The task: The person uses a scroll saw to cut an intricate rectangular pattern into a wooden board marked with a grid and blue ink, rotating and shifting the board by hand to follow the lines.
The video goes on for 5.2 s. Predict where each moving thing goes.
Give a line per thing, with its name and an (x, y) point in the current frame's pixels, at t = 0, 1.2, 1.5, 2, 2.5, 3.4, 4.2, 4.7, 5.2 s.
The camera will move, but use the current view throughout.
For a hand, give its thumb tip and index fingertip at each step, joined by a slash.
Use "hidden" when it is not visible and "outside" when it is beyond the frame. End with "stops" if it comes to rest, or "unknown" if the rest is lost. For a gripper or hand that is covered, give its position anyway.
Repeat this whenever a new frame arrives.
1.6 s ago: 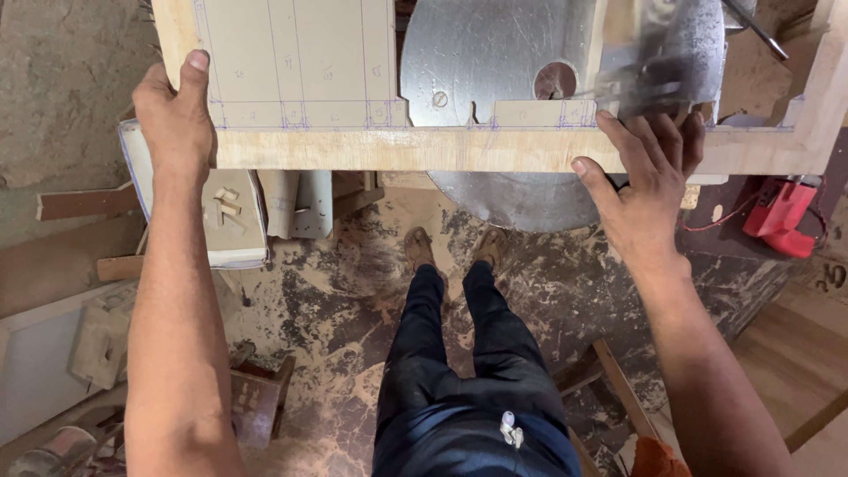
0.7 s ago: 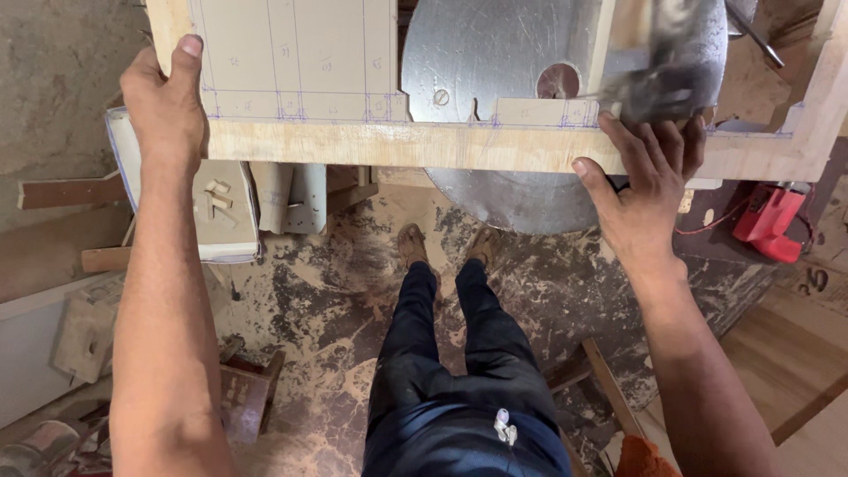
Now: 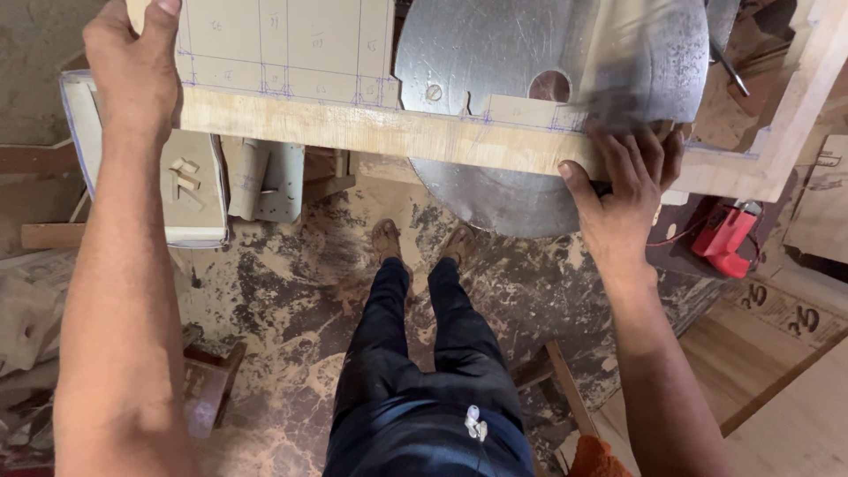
wooden board with blue grid pattern: (371, 40) (368, 44) (366, 47) (345, 45) (358, 43) (378, 63) (412, 146) stops
left hand: outside/(172, 22) outside (158, 10)/(163, 19) (195, 180)/(205, 172) (209, 198)/(222, 190) (112, 149)/(124, 148) (247, 293)/(250, 299) (267, 309)/(273, 310) (268, 307)/(275, 309)
right hand: (562, 168)/(596, 132) (560, 166)/(596, 135) (563, 166)/(598, 132) (588, 142)/(612, 121) (592, 137)/(616, 94) (558, 129)/(601, 67) (578, 111)/(599, 72) (575, 119)/(591, 86) (577, 121)/(594, 86)

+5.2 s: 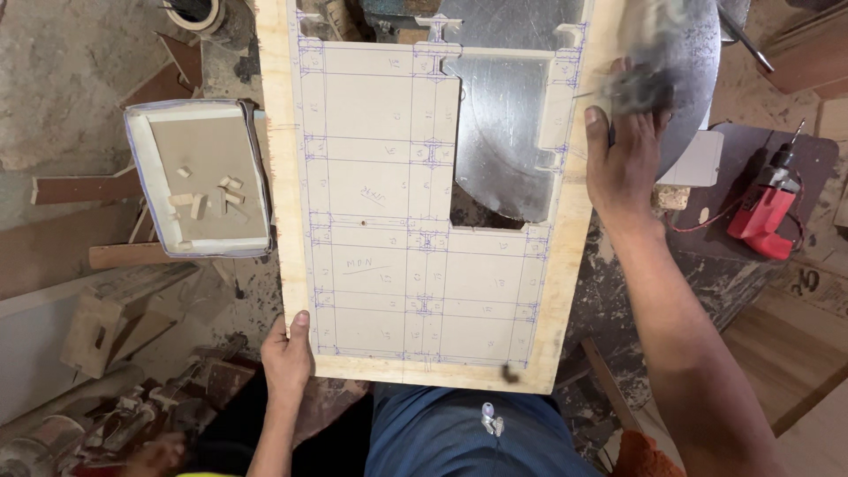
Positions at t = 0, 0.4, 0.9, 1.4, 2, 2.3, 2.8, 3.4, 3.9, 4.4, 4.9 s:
wooden board with blue grid pattern: (436, 152) (431, 151) (432, 152) (434, 159) (446, 145) (501, 136) (435, 148) (434, 146) (435, 141) stops
left hand: (302, 314)/(308, 316) (297, 311)/(302, 313) (302, 318)/(306, 318) (313, 330)/(320, 329) (324, 305)/(324, 301) (352, 288)/(353, 290) (309, 311)/(315, 315) (309, 309)/(316, 310) (304, 307)/(311, 308) stops
right hand: (596, 112)/(613, 74) (592, 112)/(613, 69) (586, 110)/(610, 69) (591, 110)/(602, 73) (575, 105)/(597, 60) (574, 102)/(591, 61) (597, 107)/(618, 72) (595, 97)/(610, 75) (597, 100)/(625, 60) (611, 93)/(627, 58) (612, 89)/(630, 29)

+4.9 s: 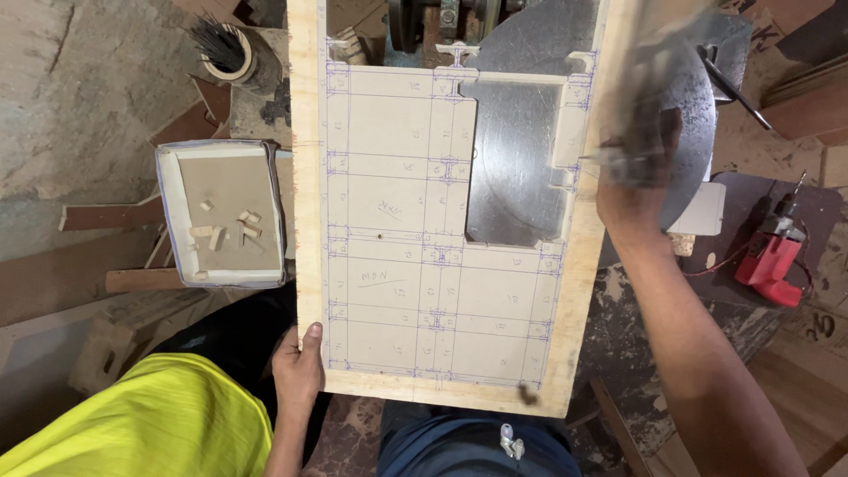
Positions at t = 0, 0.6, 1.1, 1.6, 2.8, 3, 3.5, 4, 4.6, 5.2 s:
wooden board with blue grid pattern: (452, 170) (448, 169) (468, 210) (506, 246) (531, 248) (531, 251) (541, 248) (560, 245) (578, 241) (577, 242)
left hand: (316, 326)/(324, 329) (327, 336)/(337, 344) (365, 319)/(353, 315) (598, 129)/(614, 65) (588, 117)/(583, 57) (586, 117)/(581, 56) (583, 116)/(573, 58) (580, 124)/(576, 64) (574, 125)/(557, 63) (574, 124)/(556, 64)
right hand: (617, 130)/(634, 77) (613, 116)/(640, 68) (610, 102)/(641, 54) (617, 123)/(632, 83) (653, 427)/(689, 409) (657, 427)/(694, 408) (688, 419)/(724, 403) (737, 381)/(773, 365) (792, 336)/(826, 318) (794, 336)/(831, 320)

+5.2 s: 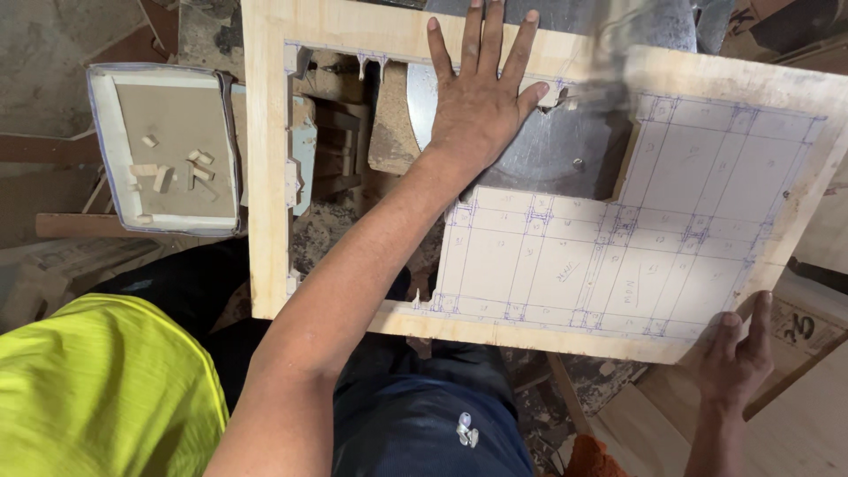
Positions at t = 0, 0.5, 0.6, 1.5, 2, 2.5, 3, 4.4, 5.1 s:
wooden board with blue grid pattern: (539, 213) (543, 210) (542, 213) (548, 179) (554, 148) (542, 124) (469, 90) (424, 24) (383, 53)
small rectangular wood offcut: hidden hidden hidden (524, 153) (204, 260) (210, 223) (217, 181) stops
left hand: (545, 84)/(530, 14) (545, 82)/(530, 12) (545, 83)/(529, 12) (504, 151)/(494, 117) (210, 229)/(207, 222) (369, 273)/(382, 262) (299, 266)/(304, 262) (306, 229)/(328, 199) (321, 233)/(339, 206)
right hand: (733, 313)/(767, 299) (741, 309)/(773, 293) (740, 311)/(772, 295) (720, 315)/(759, 298) (624, 332)/(627, 323) (555, 343)/(542, 351) (511, 289)/(508, 262) (585, 168)/(615, 124) (575, 148)/(601, 108)

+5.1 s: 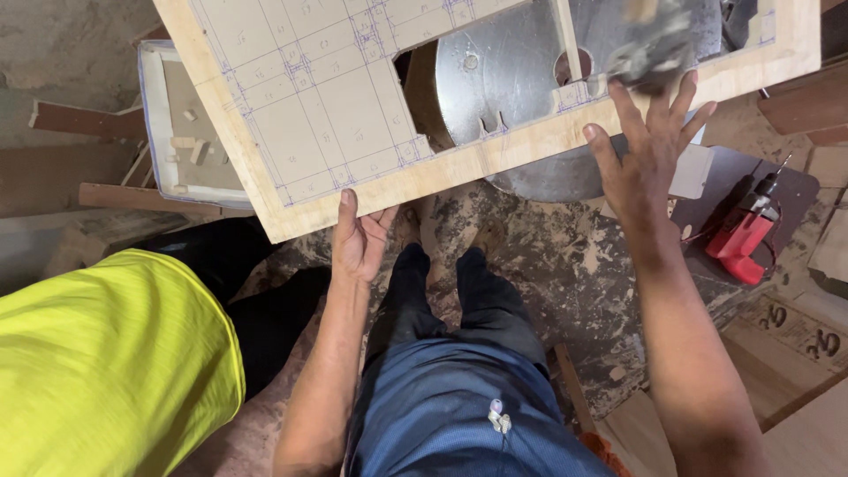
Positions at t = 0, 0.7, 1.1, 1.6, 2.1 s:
wooden board with blue grid pattern: (417, 29) (415, 27) (388, 22) (407, 9) (408, 9)
left hand: (346, 191)/(363, 172) (348, 187)/(366, 170) (330, 144)/(350, 128) (323, 63)/(347, 57) (324, 59)/(348, 55)

